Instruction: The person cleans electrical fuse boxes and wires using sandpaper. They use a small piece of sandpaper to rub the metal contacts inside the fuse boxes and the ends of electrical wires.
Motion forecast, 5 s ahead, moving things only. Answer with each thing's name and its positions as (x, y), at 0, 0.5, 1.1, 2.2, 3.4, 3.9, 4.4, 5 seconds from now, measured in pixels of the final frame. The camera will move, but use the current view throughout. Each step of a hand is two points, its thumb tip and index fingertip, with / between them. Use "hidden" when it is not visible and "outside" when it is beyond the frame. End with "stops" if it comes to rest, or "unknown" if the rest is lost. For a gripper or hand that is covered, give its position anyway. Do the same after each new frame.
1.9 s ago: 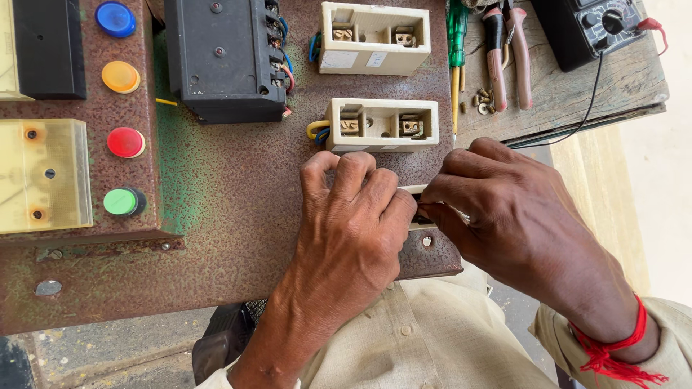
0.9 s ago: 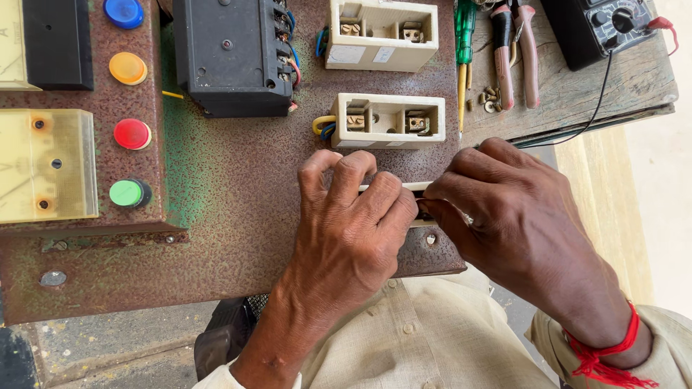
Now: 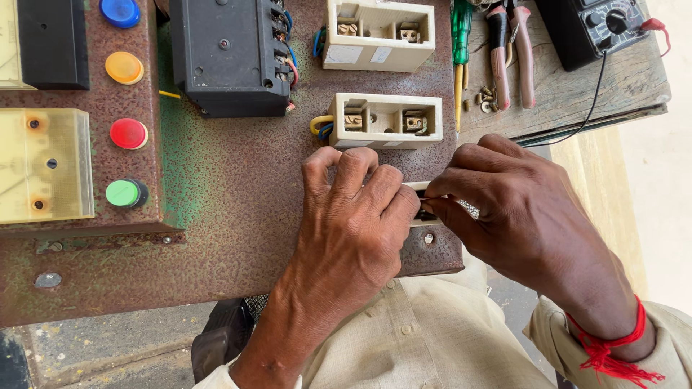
small red sandpaper piece: (423, 199) (421, 203) (411, 202) (419, 202) (430, 205) (423, 209) (414, 203) (430, 182)
left hand: (409, 208)/(411, 203) (406, 214)/(405, 208) (391, 206)/(394, 201) (406, 208)/(409, 208) (414, 211)/(413, 210) (408, 212)/(406, 213) (400, 206)/(398, 204) (397, 192)/(408, 178)
right hand: (433, 209)/(434, 198) (425, 214)/(430, 203) (427, 215)/(427, 202) (424, 211)/(430, 203) (436, 214)/(439, 205) (433, 217)/(440, 209) (426, 217)/(426, 204) (457, 189)/(457, 168)

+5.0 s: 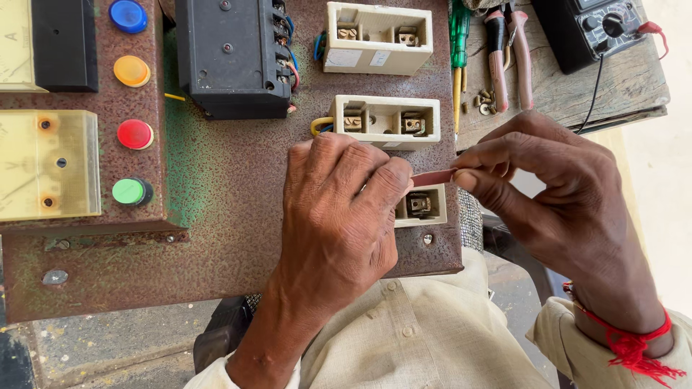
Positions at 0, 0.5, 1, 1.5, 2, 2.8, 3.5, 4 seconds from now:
small red sandpaper piece: (431, 178) (452, 183) (498, 171) (603, 101) (581, 75) (562, 103) (633, 85) (579, 79)
left hand: (398, 189)/(409, 174) (431, 174)/(439, 152) (483, 167)/(484, 151) (521, 176)/(525, 136) (492, 179)/(495, 132) (587, 92)/(558, 108) (544, 89)/(536, 100) (477, 204)/(465, 151)
right hand: (459, 185)/(458, 165) (459, 199)/(443, 146) (485, 179)/(474, 172) (611, 95)/(612, 85) (566, 107)/(581, 84) (577, 98)/(574, 96) (644, 97)/(662, 86) (561, 110)/(566, 95)

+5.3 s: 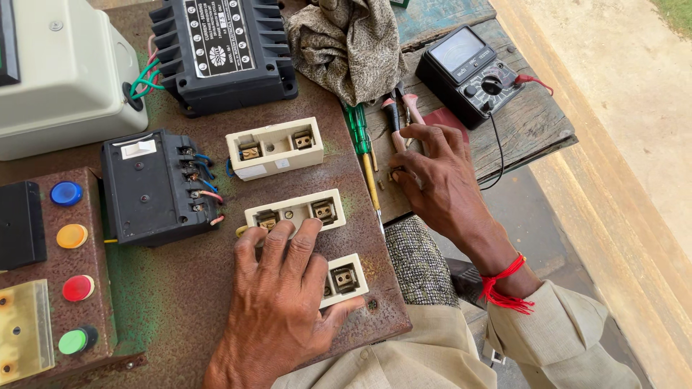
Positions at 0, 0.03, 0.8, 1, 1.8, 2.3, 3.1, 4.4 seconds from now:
small red sandpaper piece: (446, 124) (446, 124) (446, 124) (446, 124) (450, 148) (444, 145) stops
small brass screw: (394, 176) (395, 176) hidden hidden (486, 156) (454, 153) (446, 162) (444, 162)
left hand: (361, 307)/(316, 266) (362, 307)/(317, 265) (382, 304)/(327, 258) (430, 241)/(417, 196) (438, 174)/(437, 149) (429, 176)/(435, 154) (424, 173)/(431, 159) (424, 174)/(432, 158)
right hand: (396, 180)/(392, 162) (398, 178)/(395, 162) (446, 153)/(459, 131) (448, 168)/(461, 145) (497, 157)/(483, 148) (455, 162)/(453, 150) (451, 167)/(452, 158) (450, 170)/(452, 160)

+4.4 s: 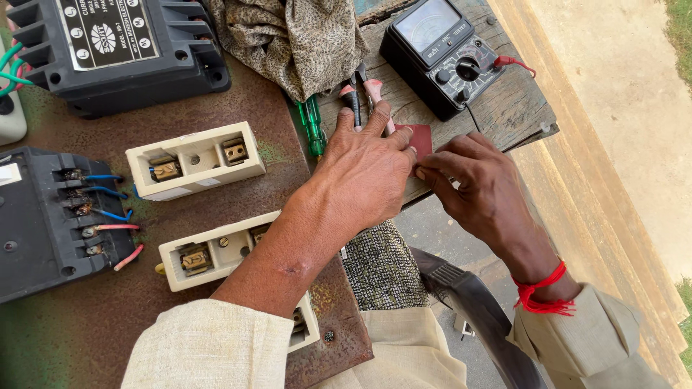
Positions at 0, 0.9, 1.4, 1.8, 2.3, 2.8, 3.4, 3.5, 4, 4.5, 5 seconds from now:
small red sandpaper piece: (416, 145) (414, 144) (420, 143) (419, 143) (426, 146) (430, 150) (425, 149) (427, 146) (422, 149) (422, 146) (402, 156)
small brass screw: (415, 165) (416, 164) (421, 149) (422, 165) (428, 129) (453, 153) (440, 161) (429, 157) (428, 140) (422, 164) (407, 181)
left hand: (392, 180)/(402, 159) (390, 177)/(398, 161) (398, 176)/(401, 159) (395, 175)/(398, 158) (394, 186)/(404, 161) (393, 184)/(408, 157) (394, 186)/(408, 159) (395, 184)/(408, 157) (394, 185)/(402, 163) (391, 181)/(399, 160) (374, 111)/(402, 81)
right hand: (423, 176)/(425, 163) (422, 167)/(421, 155) (428, 162)/(432, 150) (424, 167)/(428, 156) (436, 149)/(435, 137) (472, 152)/(449, 151) (451, 160)/(437, 155) (439, 167)/(434, 155) (432, 157)/(435, 144) (427, 168)/(430, 156) (417, 184)/(418, 170)

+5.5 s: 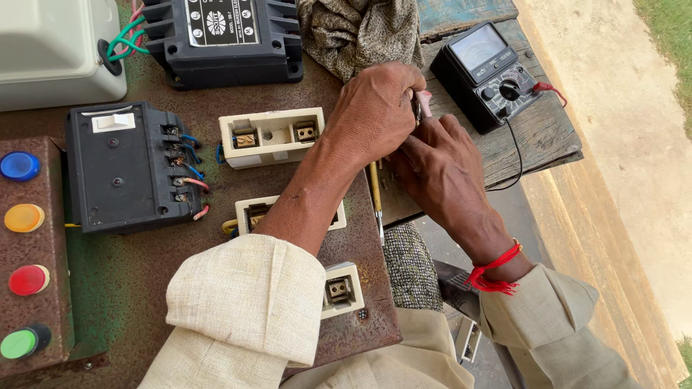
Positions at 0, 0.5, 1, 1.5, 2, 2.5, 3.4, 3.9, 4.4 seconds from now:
small brass screw: hidden (407, 168) (450, 144) (454, 159) (452, 159) (453, 151) (456, 168) (457, 137) (455, 163)
left hand: (408, 94)/(421, 90) (404, 108)/(422, 101) (407, 119)/(421, 122) (419, 171)/(438, 161) (423, 173)/(437, 162) (419, 178)/(426, 168) (430, 172)/(436, 158) (428, 176)/(439, 165) (427, 175)/(434, 163)
right hand: (396, 158)/(398, 142) (415, 182)/(412, 161) (451, 155)/(453, 143) (460, 167)/(458, 152) (460, 167)/(458, 159) (458, 155)/(455, 144) (458, 165)/(457, 159) (466, 151)/(465, 140) (458, 165)/(459, 156)

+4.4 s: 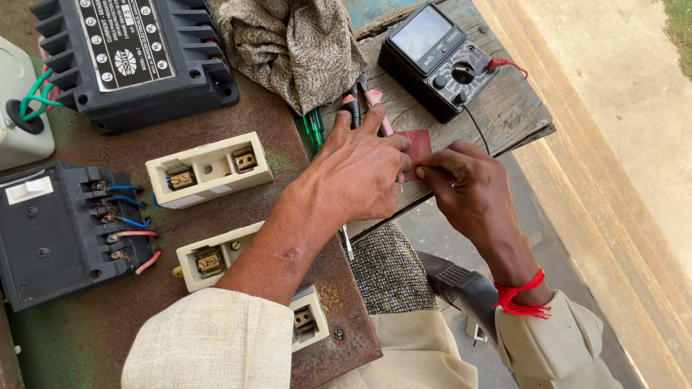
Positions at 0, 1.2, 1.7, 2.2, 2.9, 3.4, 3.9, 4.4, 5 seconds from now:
small brass screw: (417, 166) (382, 170) hidden hidden hidden hidden hidden hidden hidden
left hand: (389, 184)/(397, 168) (365, 106)/(373, 99) (370, 119)/(367, 105) (364, 116)/(374, 106) (367, 120)/(373, 111) (370, 123)/(372, 117) (384, 176)/(401, 170) (389, 186)/(410, 166) (390, 183)/(410, 168)
right hand: (421, 167)/(421, 159) (399, 173)/(393, 162) (378, 165)/(372, 150) (366, 182)/(359, 165) (361, 181)/(357, 160) (366, 171)/(369, 157) (430, 160)/(424, 148) (427, 166)/(425, 157) (426, 152)/(423, 144)

